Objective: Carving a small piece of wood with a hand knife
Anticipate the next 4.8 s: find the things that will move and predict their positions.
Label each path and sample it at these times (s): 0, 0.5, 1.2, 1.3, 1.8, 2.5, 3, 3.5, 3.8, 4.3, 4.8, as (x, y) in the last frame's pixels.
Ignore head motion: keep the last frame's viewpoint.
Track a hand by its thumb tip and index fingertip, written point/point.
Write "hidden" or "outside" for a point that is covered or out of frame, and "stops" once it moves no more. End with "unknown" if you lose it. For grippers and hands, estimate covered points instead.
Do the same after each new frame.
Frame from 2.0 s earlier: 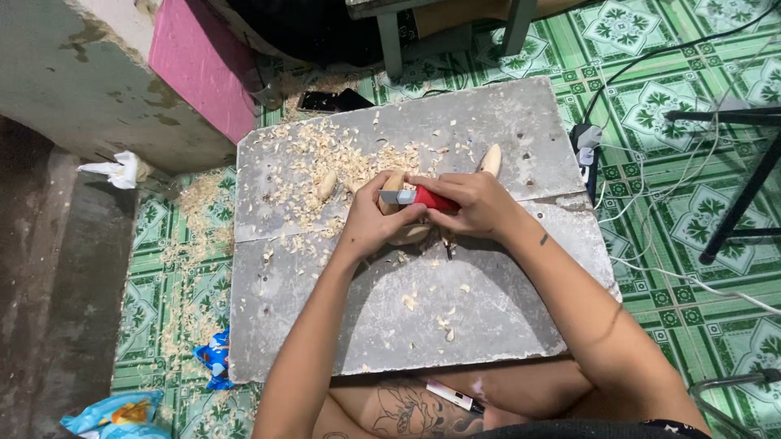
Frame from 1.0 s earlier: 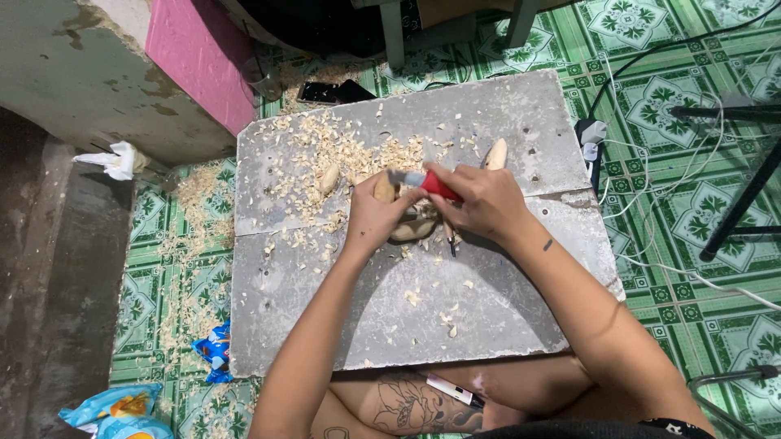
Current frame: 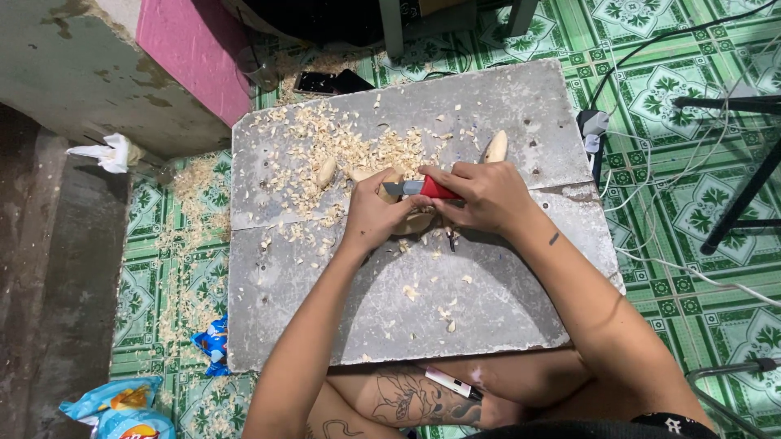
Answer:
red-handled utility knife: (426, 187) (426, 171) (424, 189) (425, 188) (423, 180) (422, 188) (422, 192) (423, 185) (421, 181) (422, 177) (421, 184)
left hand: (431, 198)/(401, 199) (421, 185)/(391, 196) (438, 198)/(406, 198) (431, 198)/(397, 200) (433, 190)/(406, 191) (431, 202)/(406, 194) (435, 204)/(409, 198) (435, 194)/(401, 197) (429, 187)/(401, 191) (427, 188)/(406, 183) (428, 196)/(402, 192)
right hand: (435, 200)/(423, 171) (431, 187)/(428, 156) (432, 204)/(419, 173) (432, 203)/(421, 174) (432, 194)/(426, 164) (428, 203)/(421, 174) (432, 204)/(420, 176) (434, 199)/(425, 169) (429, 196)/(425, 164) (425, 192)/(423, 162) (427, 198)/(423, 171)

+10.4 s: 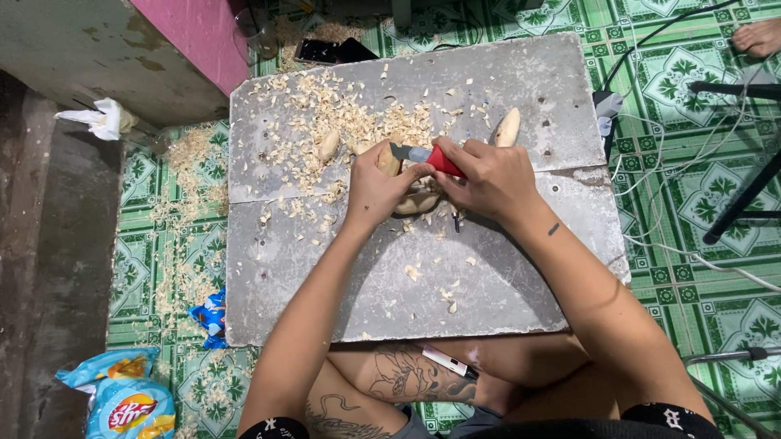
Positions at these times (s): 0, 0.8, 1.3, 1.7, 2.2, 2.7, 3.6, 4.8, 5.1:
right hand: (437, 174)/(438, 144) (435, 179)/(430, 153) (436, 177)/(431, 149) (437, 175)/(435, 143) (434, 176)/(434, 150) (434, 182)/(427, 157) (437, 177)/(437, 143) (436, 180)/(430, 150) (437, 177)/(436, 146)

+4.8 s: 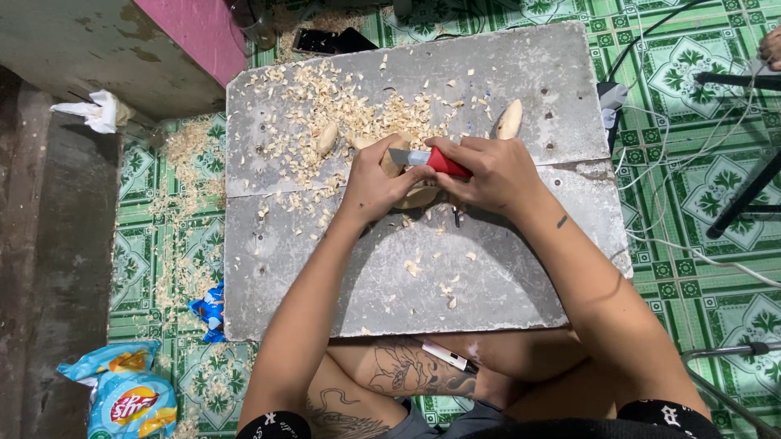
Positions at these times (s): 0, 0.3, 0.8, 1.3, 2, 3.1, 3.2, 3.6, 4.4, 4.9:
red-handled utility knife: (431, 160) (430, 153) (435, 141) (456, 150) (490, 112) (496, 99) (498, 98) (489, 103) (478, 107) (479, 106)
partly carved tan wood piece: (394, 157) (390, 155) (390, 148) (411, 163) (449, 141) (459, 128) (460, 127) (456, 132) (449, 136) (449, 133)
white stick-shaped lighter with black tip: (449, 356) (449, 356) (449, 356) (449, 356) (449, 356) (464, 360) (464, 366) (292, 379) hidden hidden
left hand: (438, 169)/(405, 168) (441, 163)/(403, 168) (435, 150)/(395, 165) (451, 182)/(427, 158) (495, 308)/(483, 285) (454, 360)/(453, 348) (459, 370)/(456, 356) (289, 393)/(294, 382) (304, 394)/(302, 387) (314, 422)/(311, 412)
right hand: (436, 173)/(430, 142) (437, 170)/(436, 138) (436, 162)/(439, 129) (424, 163)/(436, 165) (455, 137)/(474, 150) (464, 117)/(481, 129) (465, 116)/(480, 127) (459, 120)/(480, 132) (450, 126)/(479, 140) (452, 125)/(464, 122)

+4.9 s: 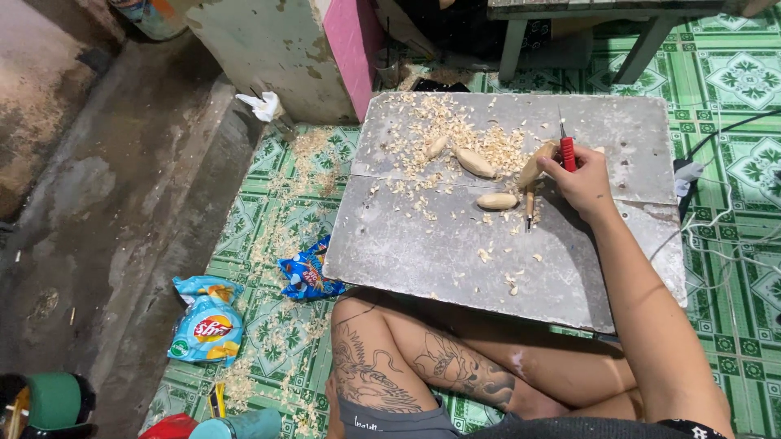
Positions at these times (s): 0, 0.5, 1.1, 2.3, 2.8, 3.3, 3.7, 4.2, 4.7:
red-handled utility knife: (566, 148) (562, 148) (562, 150) (563, 162) (567, 171) (569, 171) (580, 167) (531, 175) (532, 184)
partly carved tan wood piece: (536, 165) (532, 166) (530, 170) (532, 180) (536, 185) (538, 185) (545, 182) (507, 188) (499, 187)
grey slab work table: (510, 201) (510, 201) (510, 201) (505, 216) (501, 226) stops
left hand: (341, 409)/(339, 401) (336, 363)/(334, 358) (386, 387)/(384, 388) (440, 298)/(434, 307) (440, 316)/(435, 325) (442, 333)/(447, 342) (477, 303)/(488, 289) (522, 200)/(516, 166) (522, 199)/(521, 179)
right hand: (540, 158)/(551, 158) (536, 158)/(559, 173) (534, 160)/(558, 174) (535, 173)/(546, 179) (542, 181)/(551, 185) (543, 182)/(551, 183) (549, 176)/(560, 190) (509, 188)/(519, 190) (523, 196)/(527, 175)

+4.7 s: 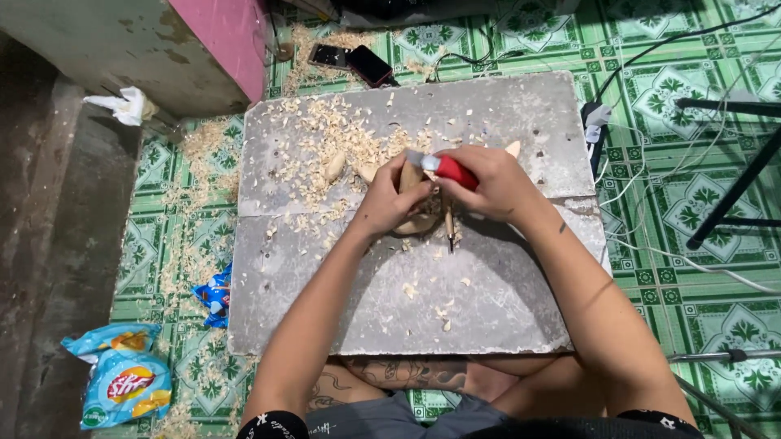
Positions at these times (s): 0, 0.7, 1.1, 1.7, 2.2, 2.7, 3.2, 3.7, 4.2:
red-handled utility knife: (444, 167) (436, 184) (434, 177) (434, 171) (439, 162) (435, 174) (431, 182) (434, 182) (434, 173)
partly carved tan wood piece: (410, 176) (406, 182) (400, 180) (398, 179) (404, 175) (392, 173) (405, 177) stops
left hand: (436, 186)/(432, 162) (443, 198)/(414, 196) (446, 185)/(415, 189) (438, 180)/(418, 180) (442, 181)/(413, 190) (431, 175)/(413, 177) (434, 188)/(415, 184) (445, 190)/(410, 195) (441, 185)/(416, 186)
right hand: (436, 182)/(437, 157) (442, 198)/(439, 172) (443, 193)/(439, 165) (443, 189)/(440, 159) (446, 181)/(447, 150) (438, 189)/(439, 163) (439, 198)/(435, 171) (441, 197)/(437, 170) (444, 191)/(439, 162)

